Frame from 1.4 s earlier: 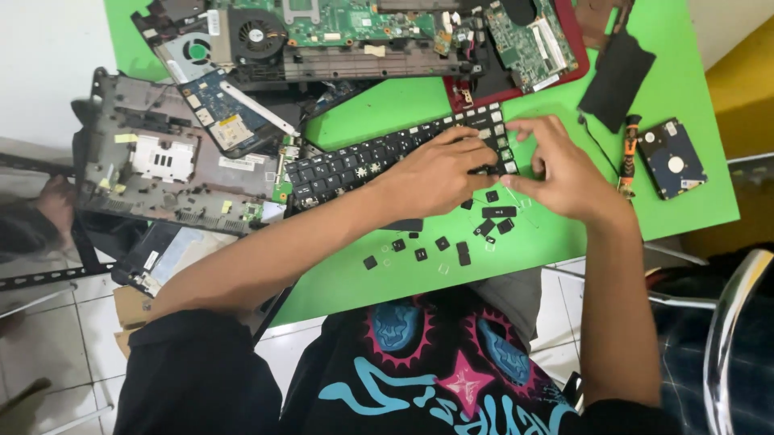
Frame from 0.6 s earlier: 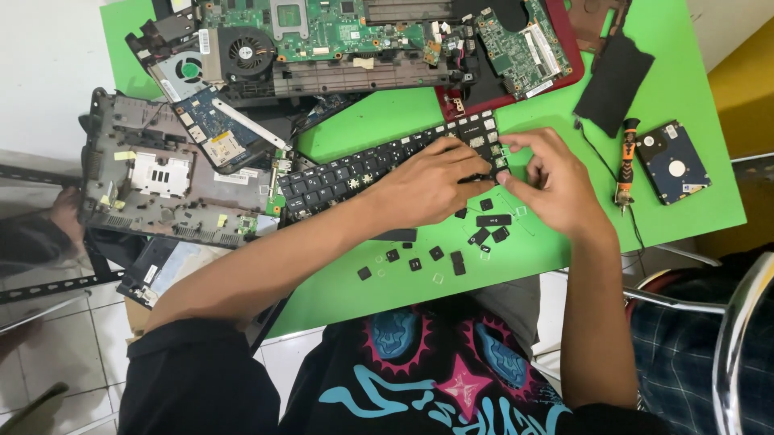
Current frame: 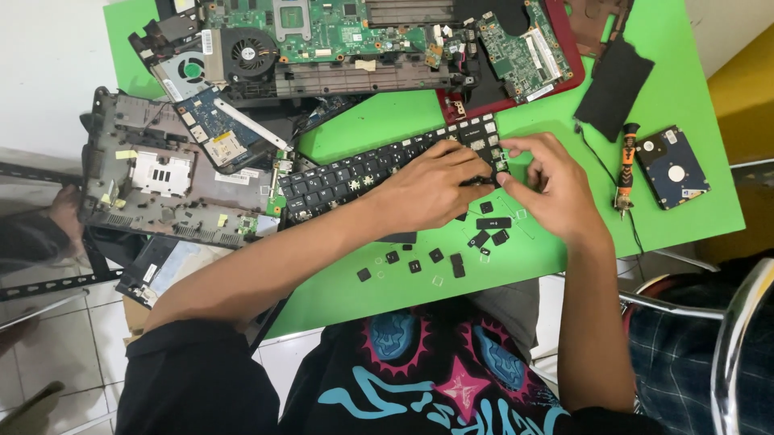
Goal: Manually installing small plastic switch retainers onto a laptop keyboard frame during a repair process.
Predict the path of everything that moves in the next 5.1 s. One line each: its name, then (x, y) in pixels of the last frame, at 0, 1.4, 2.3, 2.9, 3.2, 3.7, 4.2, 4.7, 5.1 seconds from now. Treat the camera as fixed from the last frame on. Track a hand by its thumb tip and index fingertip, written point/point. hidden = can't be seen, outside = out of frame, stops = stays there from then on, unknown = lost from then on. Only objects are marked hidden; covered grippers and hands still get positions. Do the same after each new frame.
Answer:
right hand: (506, 181)/(502, 144) (500, 189)/(500, 155) stops

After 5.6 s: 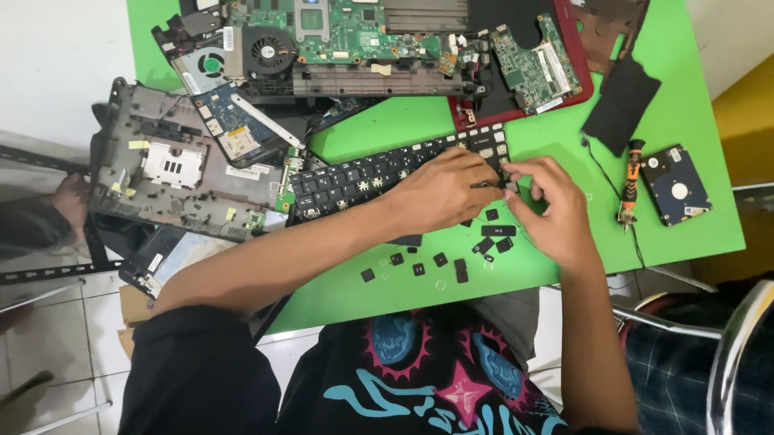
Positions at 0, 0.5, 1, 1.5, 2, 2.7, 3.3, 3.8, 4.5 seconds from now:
left hand: (488, 201)/(492, 196) (489, 199)/(489, 195) (491, 199)/(494, 193) (487, 200)/(486, 198) (493, 199)/(494, 199) (495, 198)/(490, 194) (494, 196)/(484, 197) (494, 191)/(492, 190) (500, 184)/(489, 186)
right hand: (507, 196)/(504, 169) (509, 193)/(505, 168) (506, 194)/(506, 169) (508, 193)/(504, 168) (510, 195)/(502, 155) (507, 194)/(508, 182) stops

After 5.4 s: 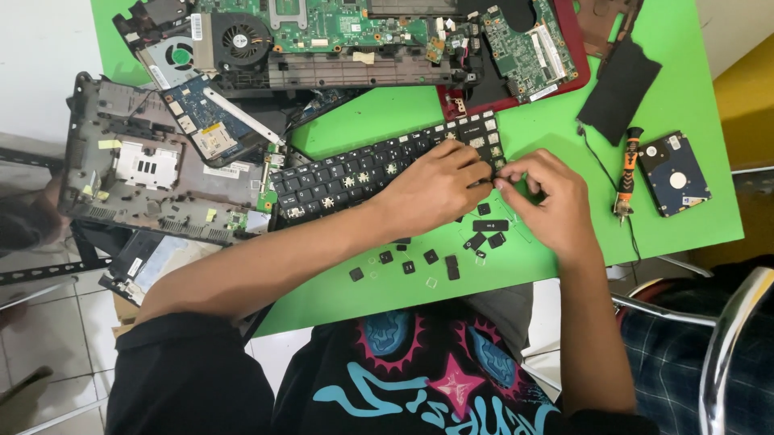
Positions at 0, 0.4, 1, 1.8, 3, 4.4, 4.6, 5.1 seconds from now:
left hand: (487, 187)/(479, 189) (484, 190)/(480, 193) (485, 189)/(487, 183) (479, 195)/(484, 190) (472, 204)/(488, 191) (459, 189)/(486, 180) (458, 190)/(485, 180) (448, 167)/(477, 161)
right hand: (500, 183)/(505, 176) (501, 182)/(503, 175) (499, 186)/(501, 175) (498, 187)/(501, 177) (515, 175)/(511, 171) (471, 245)/(477, 237) (471, 246)/(477, 239) (471, 237)/(465, 226)

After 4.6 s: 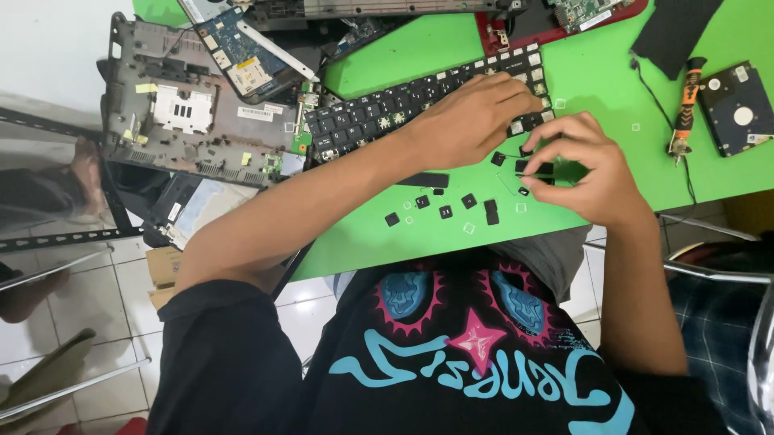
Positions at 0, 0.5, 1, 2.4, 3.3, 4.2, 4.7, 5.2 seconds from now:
black laptop keyboard: (426, 111) (428, 111) (428, 110) (432, 112) (428, 133) stops
small black keycap: hidden (525, 166) (580, 82) (555, 39) (552, 50) (553, 55) stops
left hand: (508, 124)/(539, 111) (500, 94)/(535, 84) (499, 83)/(518, 63) (511, 86)/(528, 63) (559, 56)/(542, 55) (542, 62)/(542, 65) (544, 64)/(542, 66) (543, 65)/(552, 57)
right hand: (521, 183)/(529, 175) (522, 173)/(516, 160) (574, 88)/(576, 67) (563, 42)/(554, 27) (554, 51)/(553, 47) (568, 53)/(555, 43) (547, 69)/(546, 54) (555, 66)/(549, 50)

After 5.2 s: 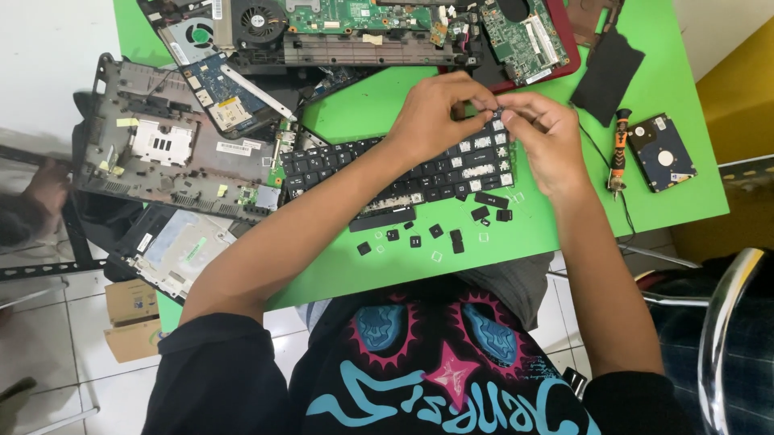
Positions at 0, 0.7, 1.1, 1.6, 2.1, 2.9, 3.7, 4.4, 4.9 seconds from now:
right hand: (502, 115)/(496, 102) (509, 121)/(498, 102) (501, 112)/(496, 105) (500, 111)/(495, 104) (502, 113)/(499, 93) (506, 114)/(502, 123) (509, 111)/(502, 128) (508, 107)/(510, 139) (506, 109)/(507, 141)

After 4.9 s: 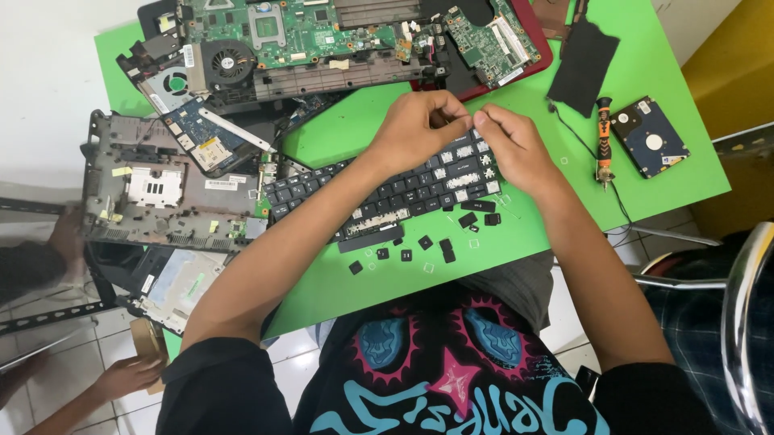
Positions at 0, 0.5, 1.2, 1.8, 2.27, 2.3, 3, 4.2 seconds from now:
left hand: (466, 123)/(465, 122) (464, 126)/(467, 124) (469, 126)/(471, 122) (466, 120)/(462, 115) (454, 101)/(455, 111) (453, 100)/(454, 111) (463, 115)/(458, 112) (457, 111)/(450, 114)
right hand: (479, 114)/(485, 145) (480, 119)/(489, 146) (484, 120)/(489, 147) (477, 118)/(483, 144) (488, 120)/(480, 139) (487, 120)/(479, 140) (481, 117)/(483, 142) (488, 223)/(481, 212)

